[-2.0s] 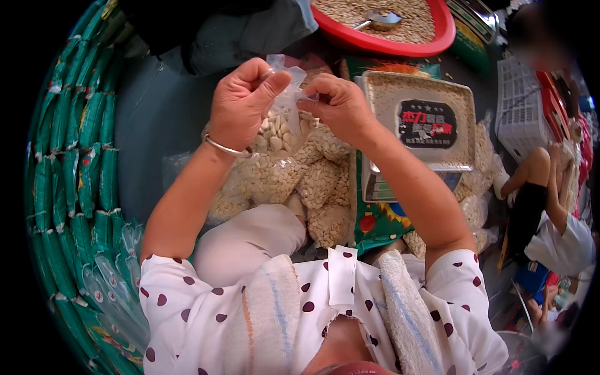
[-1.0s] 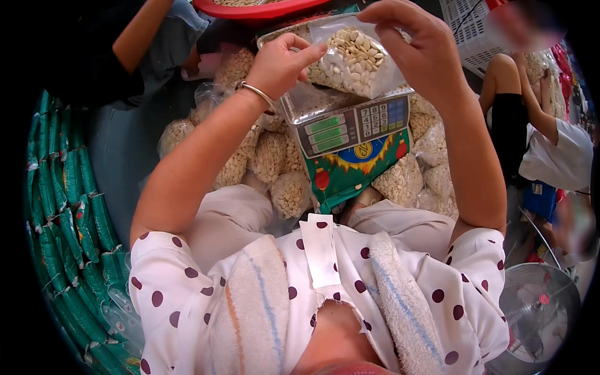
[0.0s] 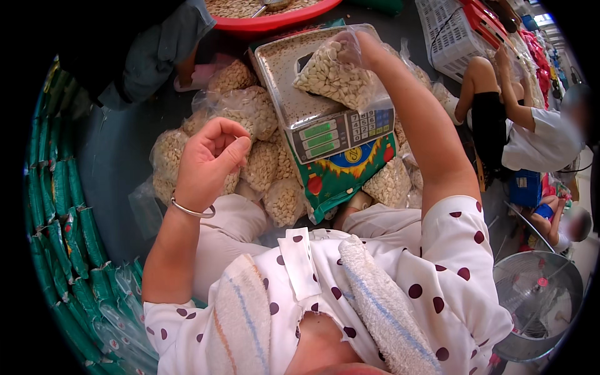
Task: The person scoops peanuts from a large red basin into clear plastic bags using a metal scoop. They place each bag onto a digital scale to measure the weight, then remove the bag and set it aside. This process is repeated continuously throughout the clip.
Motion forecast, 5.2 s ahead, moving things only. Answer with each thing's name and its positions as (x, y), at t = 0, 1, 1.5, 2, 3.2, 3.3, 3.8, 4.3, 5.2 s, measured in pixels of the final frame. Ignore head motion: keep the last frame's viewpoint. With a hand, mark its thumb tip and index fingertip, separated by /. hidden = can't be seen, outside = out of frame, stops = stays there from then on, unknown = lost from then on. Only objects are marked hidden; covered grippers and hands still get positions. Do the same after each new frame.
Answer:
handful of pale seeds: hidden hidden hidden hidden hidden hidden (398, 90) (299, 203) hidden
left hand: (247, 140)/(245, 138) (222, 148)/(220, 143) (224, 149)/(225, 142) (239, 138)/(238, 133) (271, 146)/(269, 140) (268, 149)/(266, 142) (262, 144)/(260, 136) (252, 153)/(251, 145) (253, 156)/(251, 150)
right hand: (339, 54)/(336, 45) (280, 207)/(286, 202) (393, 74)/(385, 68) (361, 62)/(352, 50) (348, 68)/(342, 55) (348, 70)/(350, 62) (385, 79)/(376, 74) (290, 208)/(293, 205) (340, 62)/(334, 53)

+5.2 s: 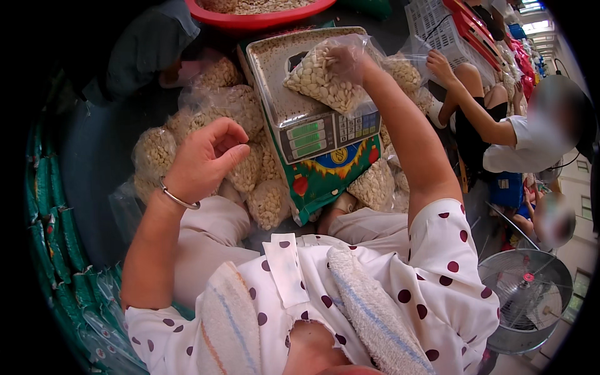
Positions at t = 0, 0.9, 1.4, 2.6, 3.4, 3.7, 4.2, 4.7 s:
clear plastic bag of pale seeds: (325, 77) (325, 77) (325, 77) (325, 77) (325, 77) (326, 71) (411, 62) (399, 90)
left hand: (245, 151)/(243, 145) (243, 153)/(241, 145) (243, 157)/(240, 147) (243, 152)/(241, 143) (259, 149)/(259, 137) (286, 143)/(286, 133) (192, 94)/(189, 91) (191, 86)/(182, 92)
right hand: (332, 62)/(326, 53) (305, 209)/(304, 209) (282, 203)/(272, 196) (375, 113)/(366, 109) (395, 84)/(410, 75) (326, 82)/(360, 54) (438, 38)/(441, 42) (410, 62)/(413, 57)

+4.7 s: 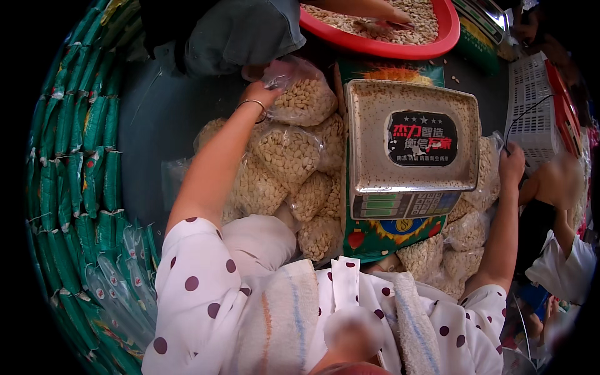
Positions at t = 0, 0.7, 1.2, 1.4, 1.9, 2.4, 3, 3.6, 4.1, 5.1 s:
clear plastic bag of pale seeds: (302, 96) (283, 103) (393, 114) (443, 139) (449, 182) (423, 136) (424, 143) (432, 153) (429, 147) (434, 152)
left hand: (278, 90)/(267, 91) (245, 87)/(241, 95) (316, 44)/(315, 67) (417, 86)/(408, 101) (370, 113)/(365, 119) (316, 198)/(314, 193) (325, 230)/(324, 223) (328, 236)/(324, 231) (311, 235)/(307, 225) (311, 222)/(310, 208)
right hand: (507, 149)/(511, 143) (311, 85)/(311, 84) (469, 54)/(471, 66) (493, 112)/(495, 119) (508, 172)/(506, 154) (453, 142)/(446, 124) (428, 138)/(421, 110) (459, 130)/(456, 117) (456, 122)/(459, 121) (316, 249)/(321, 230)

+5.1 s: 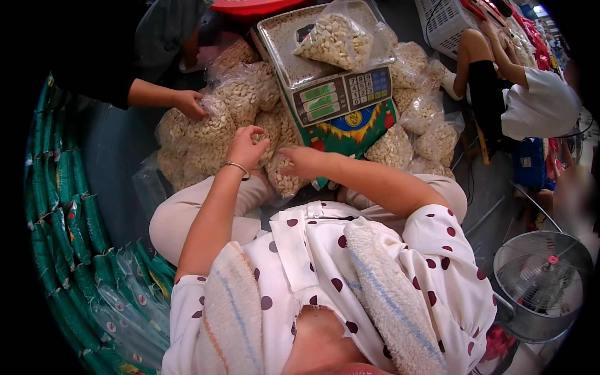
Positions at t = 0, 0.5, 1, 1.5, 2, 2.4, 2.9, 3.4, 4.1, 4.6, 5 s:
left hand: (266, 142)/(261, 133) (252, 116)/(250, 97) (266, 98)/(263, 83) (277, 85)/(273, 72) (281, 86)/(277, 73) (277, 90)/(273, 78) (278, 85)/(274, 73) (272, 88)/(267, 77) (275, 87)/(271, 76) (273, 89)/(269, 76) (291, 85)/(286, 74)
right hand: (283, 170)/(281, 153) (338, 38)/(329, 31) (354, 14)/(351, 12) (300, 155)/(295, 143) (366, 23)/(361, 13) (339, 26)/(339, 22) (327, 117)/(323, 117) (350, 77)/(343, 73) (368, 45)/(355, 42) (373, 47)/(390, 28) (328, 30)/(364, 2)

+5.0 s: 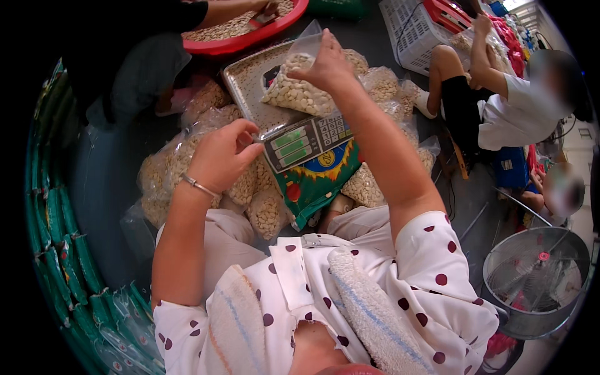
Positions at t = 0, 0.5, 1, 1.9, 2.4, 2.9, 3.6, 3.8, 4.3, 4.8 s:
clear plastic bag of pale seeds: (298, 84) (384, 75) (391, 95) (312, 74) hidden hidden hidden hidden hidden hidden
clear plastic bag of pale seeds: (187, 155) (187, 155) (184, 179) (175, 155) (304, 73) (303, 74) (306, 86) (304, 83) (306, 78) (291, 90)
handful of pale seeds: hidden hidden hidden hidden hidden hidden hidden hidden (295, 64) (323, 107)
left hand: (256, 149)/(252, 134) (216, 155)/(212, 136) (166, 161)/(151, 154) (129, 154)/(127, 149) (258, 65)/(256, 60) (286, 56)/(284, 38) (280, 63)/(282, 59) (273, 54)/(280, 35) (272, 77)/(277, 51) (255, 211)/(256, 201)
right hand: (293, 73)/(329, 35) (407, 45)/(409, 48) (413, 69)/(417, 65) (209, 124)/(210, 119) (360, 55)/(360, 52) (335, 47)/(315, 41) (302, 73)/(298, 73) (297, 88)/(285, 71) (296, 67)/(293, 59) (312, 96)/(304, 91)

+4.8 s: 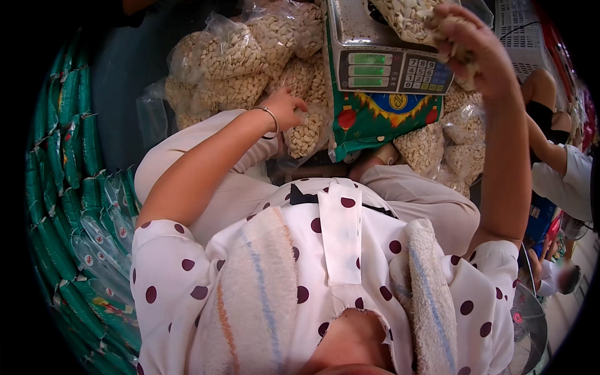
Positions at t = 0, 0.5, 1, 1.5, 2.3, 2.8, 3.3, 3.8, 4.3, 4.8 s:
handful of pale seeds: (454, 49) (311, 128) hidden hidden hidden hidden hidden hidden hidden hidden
handful of pale seeds: hidden hidden hidden hidden (476, 7) (487, 13) (361, 105) hidden hidden hidden
left hand: (299, 121)/(304, 110) (296, 128)/(296, 117) (307, 124)/(315, 109) (303, 129)/(312, 118) (303, 126)/(311, 114) (302, 126)/(310, 114) (299, 120)/(305, 110) (295, 107)/(299, 92) (281, 96)/(297, 64) (291, 62)/(307, 29)
right hand: (450, 30)/(439, 21) (308, 119)/(310, 112) (492, 5)/outside (419, 9)/outside outside outside (357, 74)/(349, 77) (366, 67)/(363, 59) (426, 6)/outside (419, 60)/(413, 52)

